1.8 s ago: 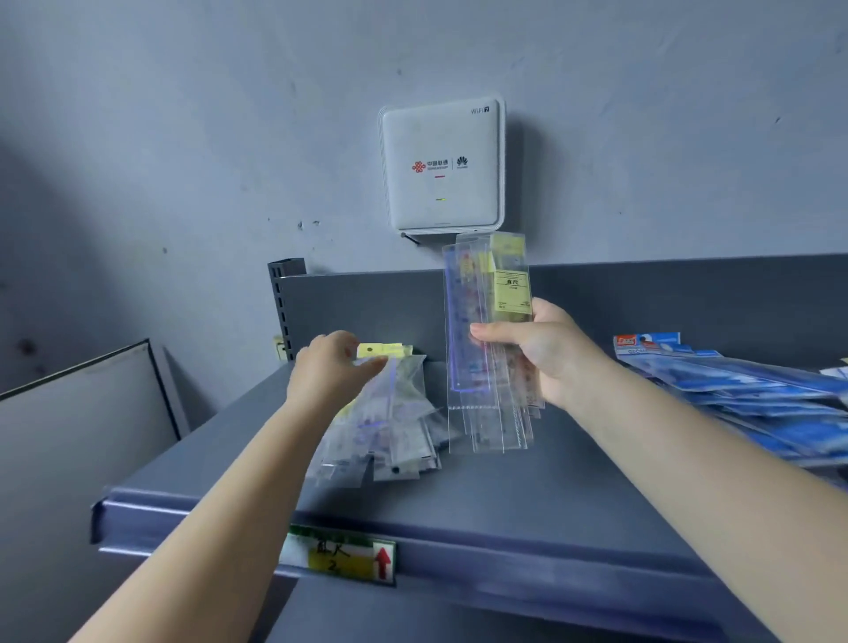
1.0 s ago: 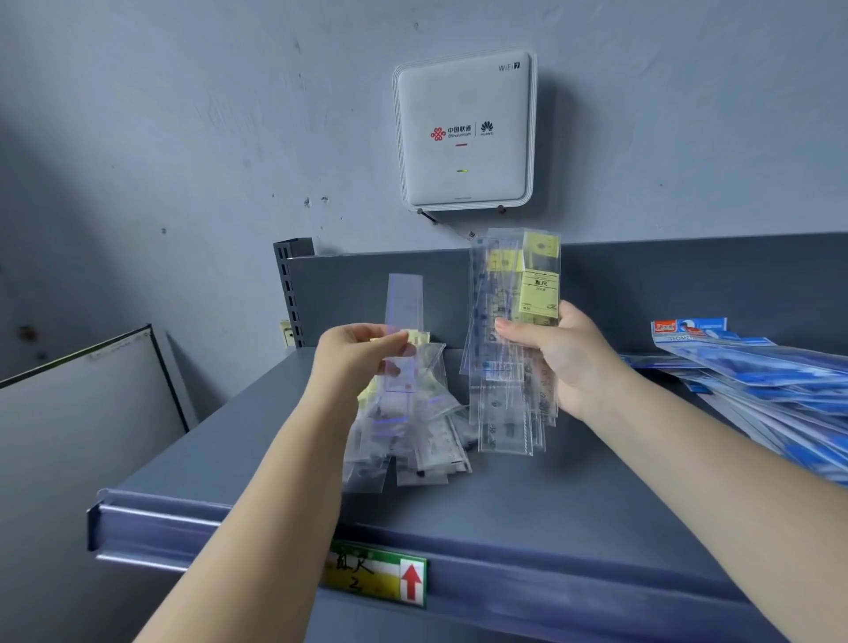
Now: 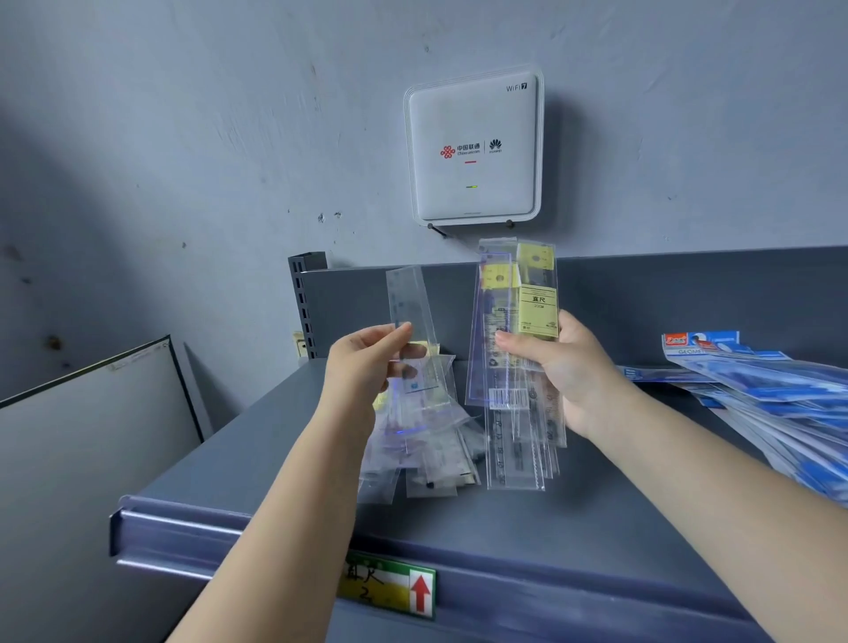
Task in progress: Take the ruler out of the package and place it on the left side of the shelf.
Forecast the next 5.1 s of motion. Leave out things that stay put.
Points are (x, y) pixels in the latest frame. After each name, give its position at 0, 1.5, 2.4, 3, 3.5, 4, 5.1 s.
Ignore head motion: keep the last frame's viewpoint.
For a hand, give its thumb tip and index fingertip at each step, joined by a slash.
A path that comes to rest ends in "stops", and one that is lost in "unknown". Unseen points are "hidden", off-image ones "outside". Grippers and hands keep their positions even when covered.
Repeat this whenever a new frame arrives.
bunch of packaged rulers: (519, 361) (527, 366) (527, 361) (505, 357) (499, 337) (468, 343) (449, 343)
yellow-label packaged ruler: (498, 331) (506, 345) (417, 401) hidden hidden hidden hidden
yellow-label packaged ruler: hidden hidden hidden (461, 349) (403, 365) hidden hidden
yellow-label packaged ruler: hidden hidden hidden hidden (479, 313) (419, 334) (397, 409)
left hand: (411, 325)/(412, 332) (500, 370)/(490, 389) (410, 381)/(398, 381) (470, 363)/(469, 377) (399, 353)/(396, 357) (414, 348)/(415, 354) (361, 369)/(374, 365)
right hand: (490, 337)/(508, 311) (494, 326)/(513, 306) (502, 331)/(511, 311) (472, 334)/(477, 315) (473, 312)/(477, 297) (440, 325)/(440, 311) (419, 330)/(426, 337)

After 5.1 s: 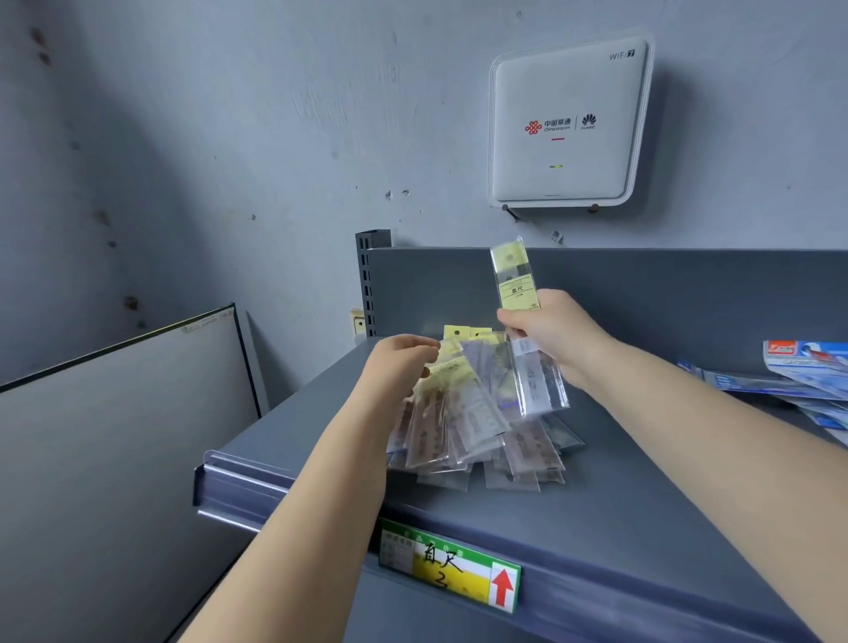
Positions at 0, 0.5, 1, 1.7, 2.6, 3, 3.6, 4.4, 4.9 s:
bunch of packaged rulers: (529, 331) (508, 402) hidden hidden hidden hidden hidden hidden hidden
yellow-label packaged ruler: hidden hidden hidden outside outside outside outside outside (582, 348)
left hand: (431, 351)/(445, 348) (471, 342)/(473, 331) (828, 356)/(803, 317) outside outside outside outside (839, 299)/(785, 277) (469, 340)/(455, 305)
right hand: (495, 315)/(502, 324) (562, 317)/(560, 285) outside outside outside outside outside outside (572, 364)/(579, 342)

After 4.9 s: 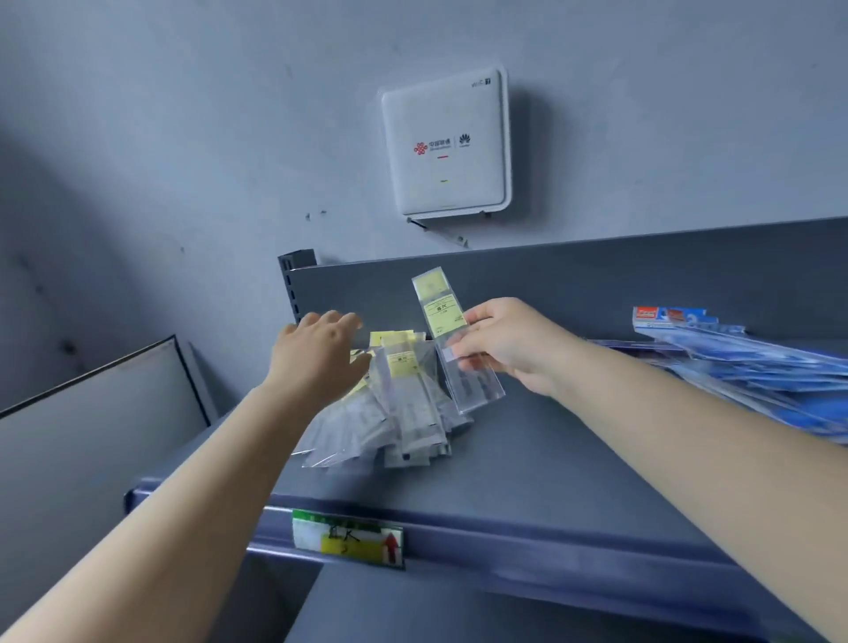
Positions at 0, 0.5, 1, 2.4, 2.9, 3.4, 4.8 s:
yellow-label packaged ruler: hidden hidden hidden outside outside outside (422, 377)
long yellow-label packaged ruler: hidden hidden outside outside outside outside (375, 388)
left hand: (373, 345)/(361, 314) (407, 345)/(398, 318) (714, 322)/(686, 292) outside outside outside (370, 331)/(360, 340)
right hand: (451, 354)/(450, 335) (489, 336)/(479, 316) (778, 335)/(768, 299) outside outside outside (421, 361)/(439, 322)

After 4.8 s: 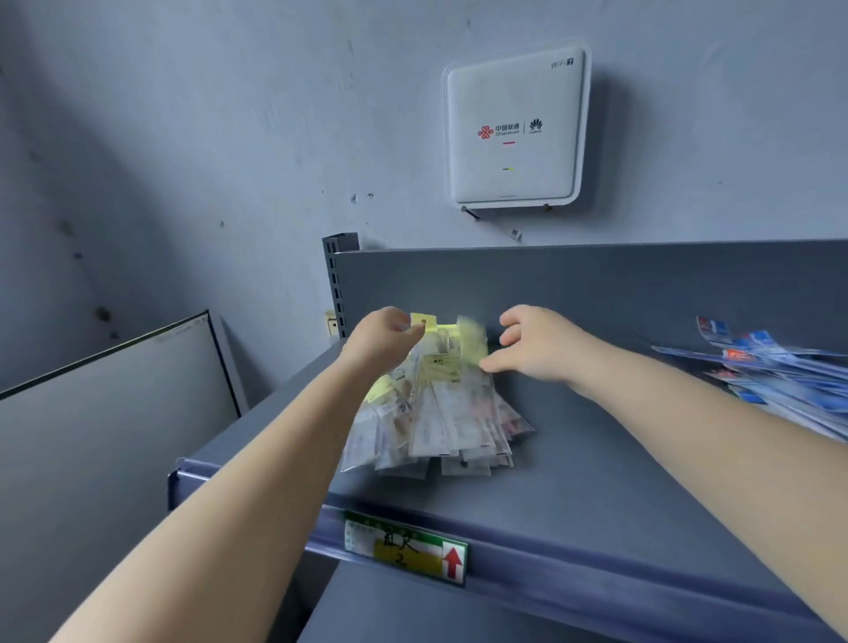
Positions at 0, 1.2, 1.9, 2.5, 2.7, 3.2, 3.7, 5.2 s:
blue set square pack: outside outside outside outside outside outside outside (740, 345)
left hand: (421, 324)/(412, 333) outside outside outside outside outside outside (832, 265)/(827, 293)
right hand: (481, 361)/(497, 320) outside outside outside outside outside outside outside

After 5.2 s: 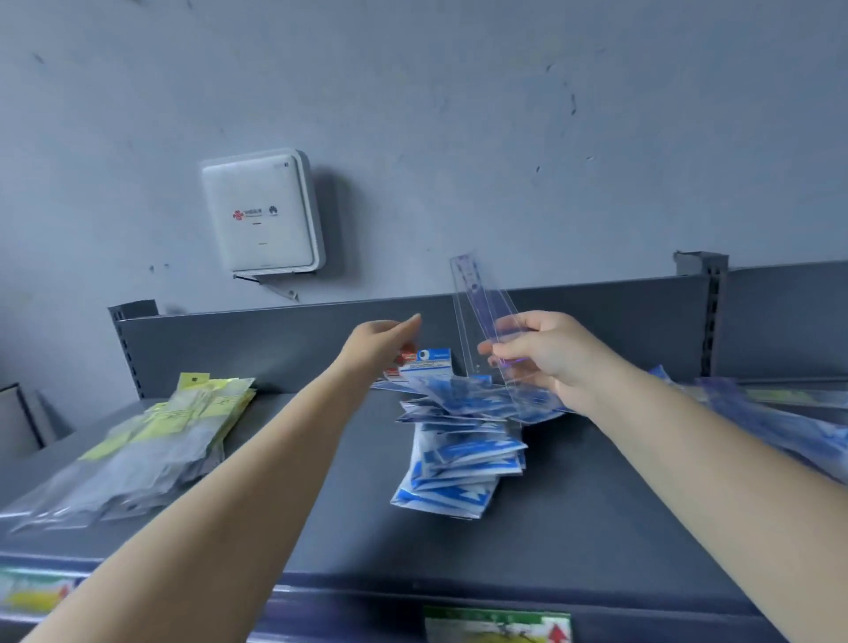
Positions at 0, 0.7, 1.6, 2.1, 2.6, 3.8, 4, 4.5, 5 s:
purple ruler in clear sleeve: (493, 329) (233, 335) hidden hidden hidden hidden hidden hidden hidden
clear ruler in plastic sleeve: (477, 338) (173, 366) hidden hidden hidden hidden hidden hidden hidden
clear ruler in plastic sleeve: hidden hidden hidden hidden hidden (784, 447) (760, 425) (671, 403) (434, 388)
clear ruler in plastic sleeve: hidden hidden hidden hidden hidden outside (846, 397) (759, 361) (491, 355)
left hand: (419, 317)/(422, 336) (172, 374)/(172, 380) (231, 377)/(236, 362) (471, 365)/(457, 345) (684, 406)/(663, 377) (699, 398)/(698, 389) (671, 356)/(677, 351) (592, 307)/(596, 309) (385, 296)/(383, 300)
right hand: (492, 353)/(490, 330) (218, 357)/(229, 347) (285, 359)/(289, 347) (503, 361)/(507, 339) (749, 396)/(750, 373) (813, 364)/(815, 359) (829, 375)/(815, 355) (744, 349)/(718, 314) (480, 344)/(465, 309)

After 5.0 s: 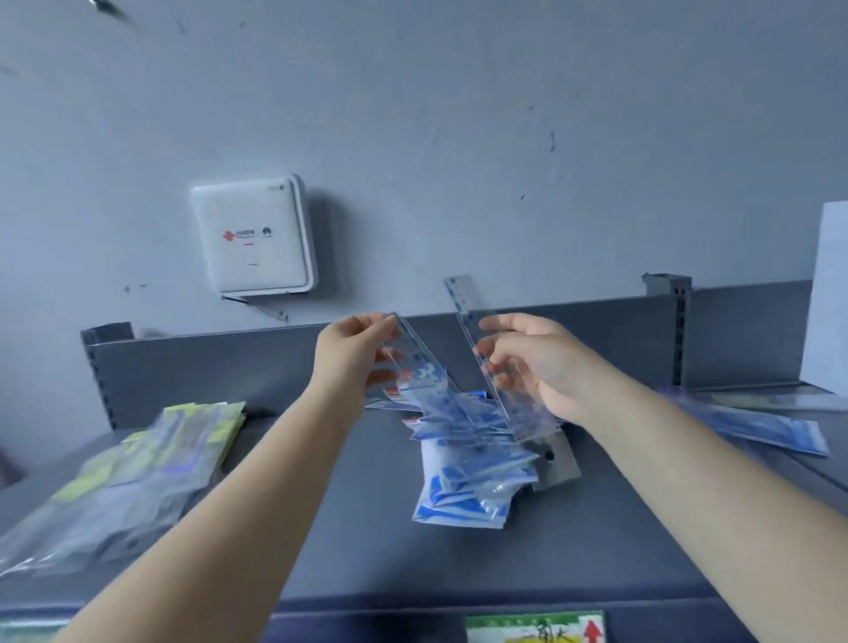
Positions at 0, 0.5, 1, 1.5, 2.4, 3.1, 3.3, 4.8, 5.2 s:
clear ruler in plastic sleeve: (444, 404) (205, 446) (147, 453) hidden hidden hidden hidden hidden hidden
clear ruler in plastic sleeve: (501, 371) (234, 419) (196, 387) hidden hidden hidden hidden hidden hidden
long ruler with yellow hang tab: hidden hidden hidden hidden hidden (768, 501) (766, 511) (671, 367) (340, 345)
purple ruler in clear sleeve: hidden hidden hidden hidden hidden (711, 432) (716, 427) (695, 325) (470, 350)
left hand: (395, 317)/(394, 321) (155, 350)/(144, 360) (138, 351)/(145, 363) (141, 375)/(150, 375) (571, 387)/(553, 364) (690, 448)/(625, 420) (680, 442)/(625, 408) (507, 310)/(493, 309) (244, 301)/(224, 300)
right hand: (491, 361)/(474, 328) (218, 414)/(215, 377) (171, 381)/(200, 349) (228, 374)/(229, 354) (636, 394)/(621, 373) (678, 434)/(732, 431) (697, 436)/(719, 427) (705, 338)/(686, 325) (465, 352)/(460, 343)

